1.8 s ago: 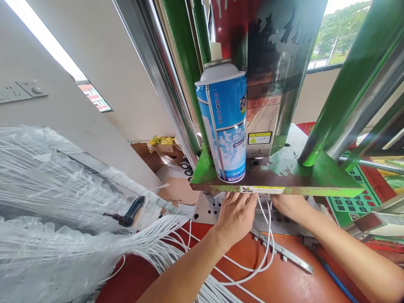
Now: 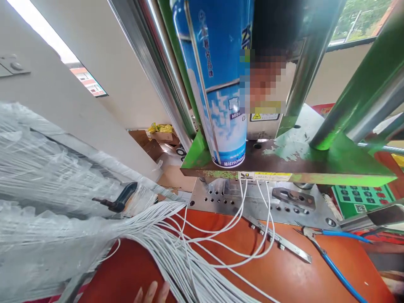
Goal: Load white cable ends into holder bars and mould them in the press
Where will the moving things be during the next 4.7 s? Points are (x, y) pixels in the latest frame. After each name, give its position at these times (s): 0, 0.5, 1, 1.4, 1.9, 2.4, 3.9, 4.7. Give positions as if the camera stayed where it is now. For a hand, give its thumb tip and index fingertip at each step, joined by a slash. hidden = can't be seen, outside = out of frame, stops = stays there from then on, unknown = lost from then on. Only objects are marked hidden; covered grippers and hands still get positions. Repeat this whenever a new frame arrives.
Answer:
metal holder bar: (278, 239) (278, 239) (278, 239) (278, 239) (278, 239) (278, 239) (308, 267) (313, 267)
bunch of four white cables: hidden hidden hidden hidden hidden outside outside (292, 299)

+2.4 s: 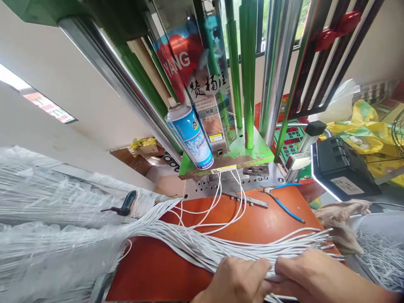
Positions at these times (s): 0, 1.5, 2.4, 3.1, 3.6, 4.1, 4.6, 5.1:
metal holder bar: (246, 199) (265, 209) (266, 207) (266, 209) (269, 210) (268, 212) (261, 210) (259, 212)
bunch of four white cables: (268, 276) (258, 232) (256, 228) (255, 231) (255, 232) (255, 234) (253, 232) (253, 236)
left hand: (271, 288)/(265, 282) (279, 219)/(274, 230) (270, 212)/(265, 223) (265, 208)/(260, 220) (252, 206)/(250, 216) (250, 206)/(249, 218) (267, 234)/(269, 231) (228, 191)/(223, 190)
right hand: (276, 273)/(290, 284) (279, 225)/(277, 228) (281, 222)/(276, 222) (281, 225)/(279, 229) (282, 223)/(276, 220) (280, 225)/(272, 219) (279, 224)/(274, 224) (277, 225)/(274, 227)

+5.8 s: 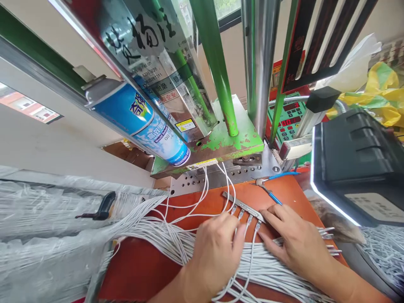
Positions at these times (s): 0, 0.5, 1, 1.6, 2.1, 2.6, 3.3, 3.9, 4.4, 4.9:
metal holder bar: hidden hidden hidden hidden hidden hidden (221, 182) (227, 190) (225, 193) (225, 193)
metal holder bar: (245, 208) (247, 213) (246, 213) (247, 213) (247, 220) stops
bunch of four white cables: (217, 183) (217, 183) (217, 183) (213, 179) (213, 174) (207, 174) (212, 216) (196, 251) (218, 265) outside
left hand: (239, 222)/(236, 233) (255, 236)/(259, 238) (211, 174)/(209, 170) (229, 169)/(220, 169) (221, 165)/(223, 166) (211, 152)/(215, 161) (211, 212)/(222, 216) (191, 259)/(205, 262) (205, 264)/(212, 267) (218, 299)/(232, 275)
right hand: (265, 228)/(261, 217) (271, 229)/(263, 226) (266, 230)/(259, 221) (269, 233)/(260, 216) (221, 136)/(226, 140) (210, 140)/(212, 132) (239, 184)/(241, 189) (239, 189)/(240, 192) (319, 211)/(306, 213) (336, 257)/(308, 237)

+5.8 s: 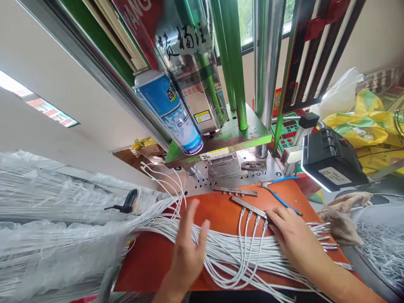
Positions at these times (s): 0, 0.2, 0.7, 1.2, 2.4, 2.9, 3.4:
bunch of four white cables: (251, 236) (251, 229) (226, 165) (228, 176) stops
left hand: (201, 218)/(194, 197) (276, 277)/(264, 243) (237, 177)/(231, 183) (224, 170)/(224, 159) unknown

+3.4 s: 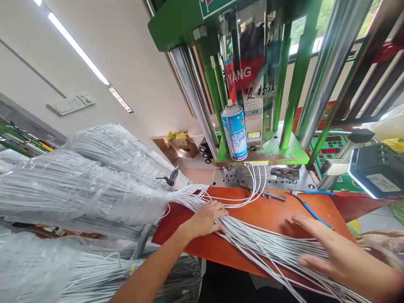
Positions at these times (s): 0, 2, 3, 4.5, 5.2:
metal holder bar: (265, 194) (265, 194) (283, 205) stops
bunch of four white cables: hidden (291, 252) (269, 216) (271, 216) (271, 219)
left hand: (228, 230)/(229, 218) (300, 257)/(298, 283) (284, 210)/(280, 222) (272, 197)/(268, 205) (276, 198)/(271, 210)
right hand: (285, 250)/(280, 220) (296, 245)/(298, 253) (290, 217)/(287, 217) stops

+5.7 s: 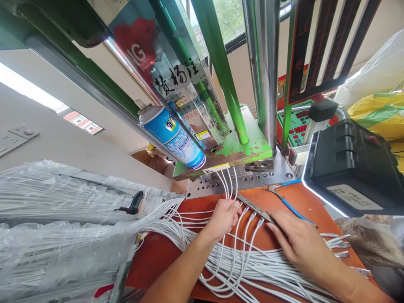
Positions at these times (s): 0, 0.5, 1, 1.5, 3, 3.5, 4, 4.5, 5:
metal holder bar: (259, 211) (260, 217) (255, 221) (256, 218) (245, 217) (247, 222) stops
metal holder bar: hidden hidden hidden hidden hidden hidden hidden (242, 182) (238, 205)
bunch of four white cables: (229, 183) (229, 183) (229, 183) (229, 183) (225, 182) (227, 178) (222, 177) (236, 215) (238, 236)
bunch of four white cables: (243, 234) (243, 239) (242, 243) (242, 239) stops
left hand: (242, 199)/(240, 213) (240, 199)/(240, 215) (237, 213)/(233, 228) (245, 230)/(247, 240) (232, 167)/(235, 170) (231, 166)/(237, 172) (222, 162)/(229, 168) (231, 220)/(246, 226) (233, 249)/(239, 258)
right hand: (271, 225)/(269, 226) (270, 231)/(263, 223) (267, 237)/(263, 234) (267, 231)/(264, 230) (266, 229)/(259, 221) (232, 150)/(237, 152) (221, 146)/(222, 139) (257, 184)/(260, 187) (258, 202)/(253, 208)

